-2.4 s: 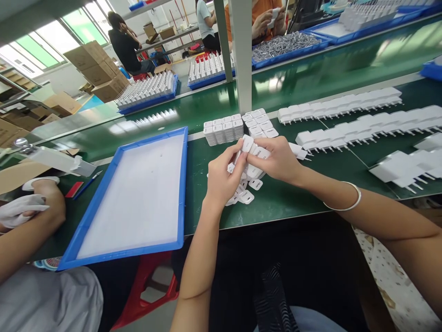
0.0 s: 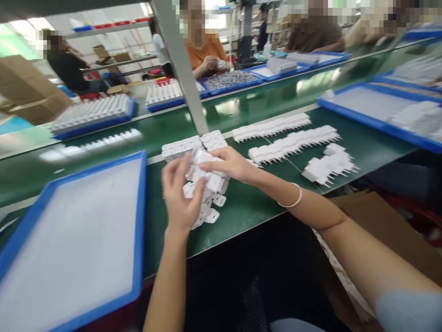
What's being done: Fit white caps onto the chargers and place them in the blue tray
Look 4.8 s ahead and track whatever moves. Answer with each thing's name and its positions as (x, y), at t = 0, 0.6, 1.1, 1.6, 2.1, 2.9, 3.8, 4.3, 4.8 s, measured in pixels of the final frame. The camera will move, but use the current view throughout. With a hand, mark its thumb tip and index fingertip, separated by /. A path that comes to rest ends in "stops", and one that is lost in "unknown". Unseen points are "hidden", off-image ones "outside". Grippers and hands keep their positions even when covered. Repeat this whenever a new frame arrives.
clear plastic film sheet with white caps: (206, 170) (199, 176) (204, 177) (206, 178) (206, 184) (211, 188) (212, 186) (211, 192) (213, 177)
left hand: (199, 179)/(189, 157) (193, 194)/(201, 179) (208, 185)/(200, 166) (208, 185)/(201, 167) (208, 184)/(203, 172) (201, 181)/(205, 176) (189, 176)/(201, 174) (178, 175)/(185, 188) (193, 186)/(198, 180)
right hand: (194, 168)/(200, 170) (196, 188)/(203, 183) (202, 186)/(204, 184) (201, 187)/(204, 186) (203, 188)/(215, 189) (200, 194)/(204, 189) (203, 192)/(207, 187) (207, 199)/(207, 195) (197, 182)/(214, 180)

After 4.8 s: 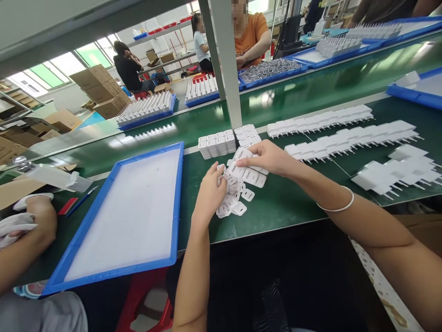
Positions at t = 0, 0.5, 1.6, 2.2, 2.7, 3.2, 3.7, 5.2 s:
clear plastic film sheet with white caps: (249, 168) (238, 171) (242, 180) (240, 181) (252, 150) (252, 148) (254, 134) (317, 191)
left hand: (226, 175)/(230, 169) (239, 174)/(239, 159) (239, 167)/(238, 183) (222, 164)/(226, 172) (210, 167)/(214, 177) (231, 178)/(224, 173) (229, 169)/(230, 166) (310, 204)/(310, 180)
right hand: (233, 170)/(248, 171) (233, 179)/(238, 176) (231, 183)/(244, 182) (232, 182)/(237, 183) (252, 144)/(261, 148) (252, 132)/(258, 142) (265, 114)/(276, 130) (315, 196)/(310, 189)

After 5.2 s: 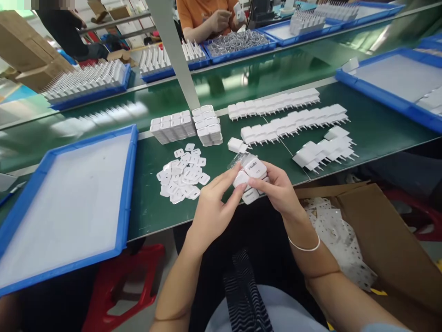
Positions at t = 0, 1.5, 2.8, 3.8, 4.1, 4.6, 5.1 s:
clear plastic film sheet with white caps: (249, 175) (238, 184) (251, 179) (260, 175) stops
left hand: (244, 188)/(244, 165) (225, 194)/(236, 195) (250, 192)/(266, 180) (199, 177)/(199, 159) (256, 191)/(265, 178) (261, 192)/(271, 171) (270, 191)/(271, 182)
right hand: (246, 181)/(244, 174) (238, 196)/(237, 200) (252, 193)/(252, 190) (265, 181)/(267, 187) (264, 187)/(264, 177) (263, 190)/(264, 182) (263, 194)/(262, 189)

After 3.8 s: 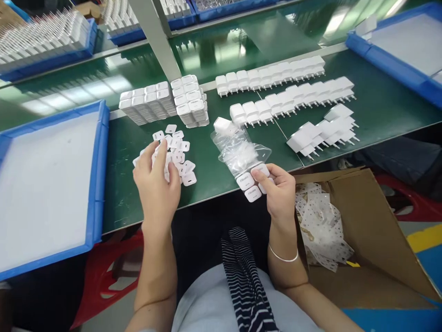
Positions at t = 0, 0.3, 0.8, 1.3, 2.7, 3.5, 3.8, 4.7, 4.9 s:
left hand: (177, 166)/(176, 145) (241, 182)/(251, 167) (245, 185)/(256, 161) (256, 182)/(259, 172) (186, 171)/(184, 154) (257, 188)/(261, 173) (242, 170)/(241, 177) (145, 135)/(147, 147) (145, 152)/(146, 163)
right hand: (252, 171)/(254, 177) (251, 177)/(252, 166) (249, 181)/(251, 171) (249, 185)/(248, 180) (257, 174)/(257, 171) (248, 191)/(248, 185) (245, 193)/(248, 187) (257, 185)/(259, 180) (254, 180)/(257, 175)

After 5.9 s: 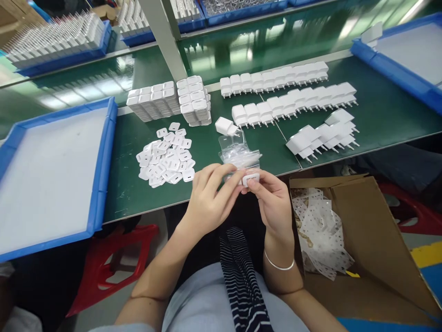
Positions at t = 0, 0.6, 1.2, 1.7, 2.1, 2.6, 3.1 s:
left hand: (239, 188)/(251, 172) (231, 184)/(243, 167) (229, 186)/(244, 159) (230, 185)/(240, 165) (230, 186)/(237, 166) (229, 179)/(238, 174) (223, 160)/(230, 171)
right hand: (246, 181)/(247, 177) (244, 178)/(243, 182) (227, 188)/(235, 170) (233, 180)/(230, 185) (234, 182)/(230, 185) (235, 182)/(229, 185) (236, 181)/(232, 183)

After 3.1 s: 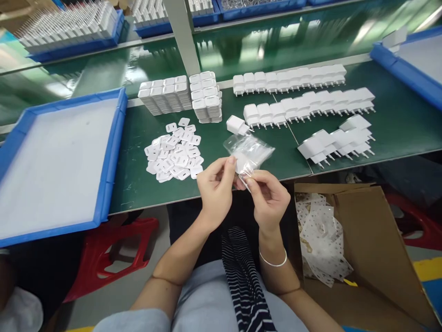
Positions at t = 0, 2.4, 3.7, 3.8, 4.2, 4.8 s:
white plug charger: (236, 125) (236, 125) (232, 129) (230, 132) (233, 122) (183, 186)
white plug charger: (250, 113) (250, 113) (250, 113) (250, 113) (245, 113) (207, 167)
right hand: (246, 181)/(243, 182) (258, 195)/(265, 188) (231, 137)/(236, 127) (230, 136)/(237, 127) (228, 129)/(247, 115) (191, 191)/(209, 162)

